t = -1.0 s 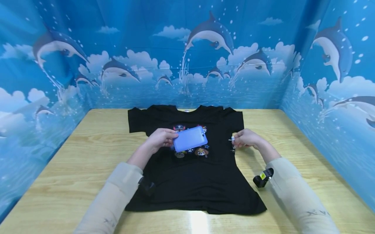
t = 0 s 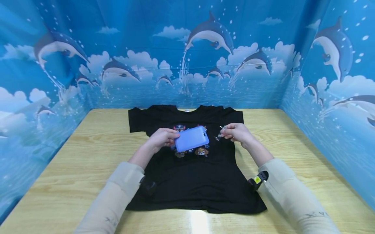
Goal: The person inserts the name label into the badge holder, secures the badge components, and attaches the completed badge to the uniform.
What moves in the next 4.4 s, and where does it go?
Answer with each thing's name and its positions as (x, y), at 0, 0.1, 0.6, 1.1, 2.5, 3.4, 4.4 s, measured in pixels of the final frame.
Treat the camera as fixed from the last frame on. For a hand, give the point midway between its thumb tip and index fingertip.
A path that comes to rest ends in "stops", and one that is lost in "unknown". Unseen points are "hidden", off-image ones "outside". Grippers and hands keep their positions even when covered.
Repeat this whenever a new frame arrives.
metal badge clip with pin: (221, 132) (221, 131) (215, 130) (213, 130) (212, 130) (211, 127) (201, 124)
right hand: (222, 131) (220, 131) (215, 130) (211, 129) (211, 129) (210, 125) (201, 123)

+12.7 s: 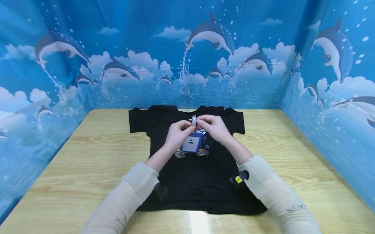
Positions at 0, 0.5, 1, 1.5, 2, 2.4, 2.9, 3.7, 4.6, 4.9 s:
left hand: (194, 126) (193, 124) (191, 123) (190, 120) (189, 120) (188, 120) (187, 121) (186, 124) stops

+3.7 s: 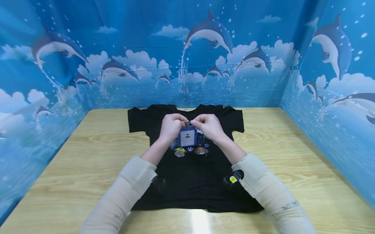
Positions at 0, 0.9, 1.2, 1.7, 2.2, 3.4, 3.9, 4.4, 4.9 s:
blue badge holder: (187, 137) (187, 136) (186, 136) (187, 136) (187, 136) (179, 127) (172, 132) (167, 138) (168, 136)
metal badge clip with pin: (187, 123) (187, 122) (186, 123) (187, 123) (187, 121) (181, 111) (174, 114) (169, 117) (168, 114)
left hand: (184, 123) (183, 121) (183, 122) (184, 123) (183, 120) (178, 109) (171, 111) (166, 114) (166, 112)
right hand: (191, 122) (190, 122) (190, 122) (191, 122) (191, 122) (184, 109) (177, 113) (172, 116) (171, 113)

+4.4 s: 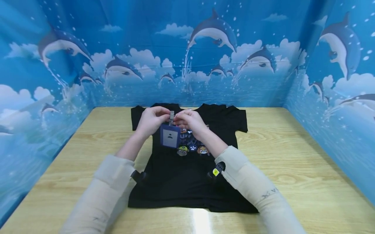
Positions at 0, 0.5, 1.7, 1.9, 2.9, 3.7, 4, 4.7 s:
metal badge clip with pin: (172, 116) (171, 113) (164, 123) (164, 123) (165, 124) (166, 124) stops
left hand: (169, 113) (169, 111) (161, 121) (160, 122) (162, 123) stops
right hand: (175, 115) (174, 112) (169, 121) (169, 123) (172, 121) stops

